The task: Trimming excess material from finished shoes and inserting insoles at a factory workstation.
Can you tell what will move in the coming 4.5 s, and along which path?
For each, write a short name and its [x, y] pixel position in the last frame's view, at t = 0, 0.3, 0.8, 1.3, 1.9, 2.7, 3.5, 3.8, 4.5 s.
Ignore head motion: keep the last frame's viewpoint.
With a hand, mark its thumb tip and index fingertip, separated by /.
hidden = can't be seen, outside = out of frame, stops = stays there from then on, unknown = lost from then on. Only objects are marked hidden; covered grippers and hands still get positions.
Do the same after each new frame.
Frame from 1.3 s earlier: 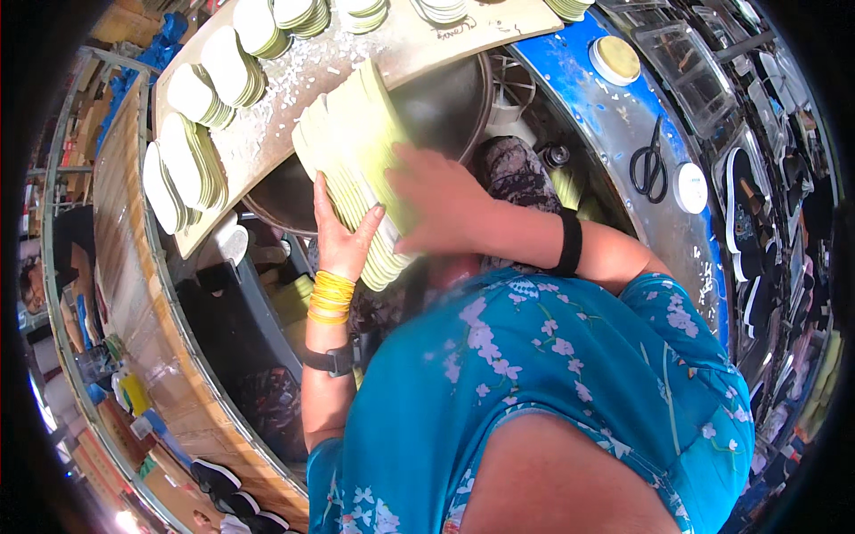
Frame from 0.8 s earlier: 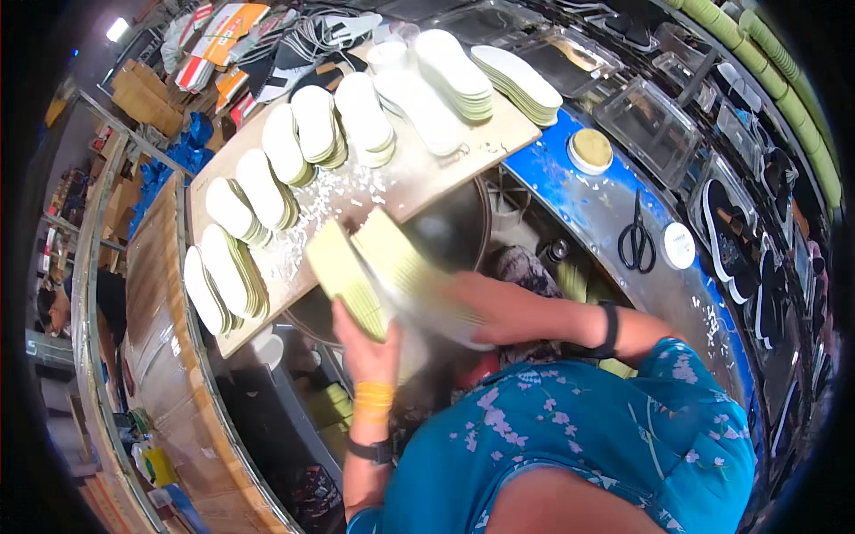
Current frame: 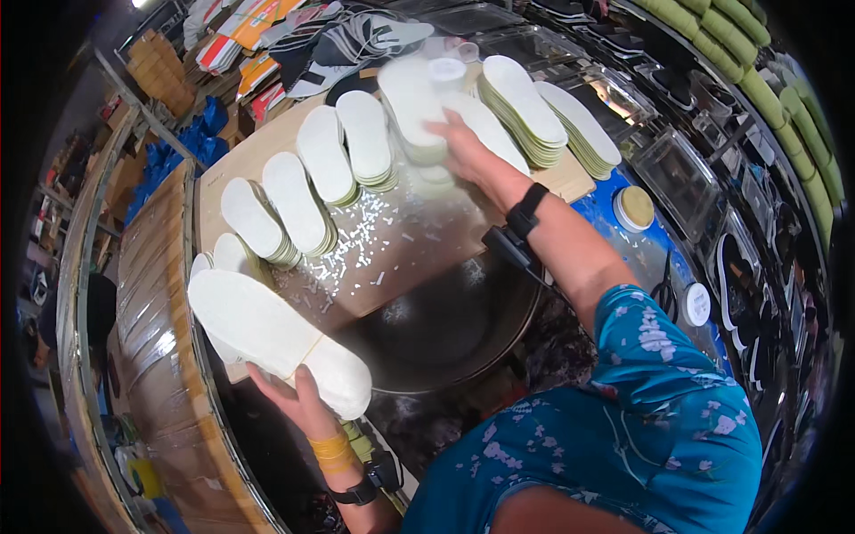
stack of white insoles: [278, 340] [281, 317] [368, 263] [456, 379] [533, 139] [511, 147] stops
pair of black shoes with white soles: [743, 296] [743, 296] [743, 296] [743, 296] [743, 296] [727, 271] [450, 327] [425, 329] [390, 337]
left hand: [300, 372]/[256, 360] [311, 352]/[259, 341] [388, 323]/[385, 322] [477, 417]/[473, 322] [391, 341]/[384, 328] [407, 349]/[403, 344] [408, 361]/[401, 332] [363, 350]/[330, 337] [384, 365]/[378, 360]
right hand: [426, 123]/[431, 110] [432, 143]/[460, 109] [448, 323]/[429, 259] [517, 381]/[479, 366] [592, 196]/[559, 176] [732, 289]/[749, 273] [505, 412]/[517, 402] [499, 383]/[485, 341] [672, 300]/[665, 285]

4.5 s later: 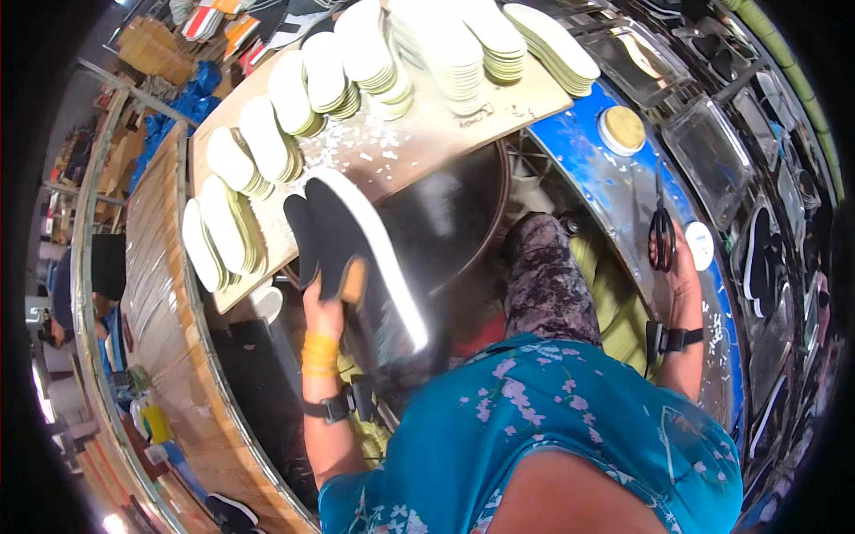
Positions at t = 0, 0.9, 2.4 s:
pair of black shoes with white soles: [350, 254] [342, 334] [338, 293]
black scissors: [661, 230] [361, 259] [632, 245]
left hand: [342, 281]/[339, 277] [315, 355]/[322, 343] [329, 309]/[331, 296]
right hand: [663, 228]/[657, 213] [383, 290]/[387, 251] [482, 262]/[472, 235]

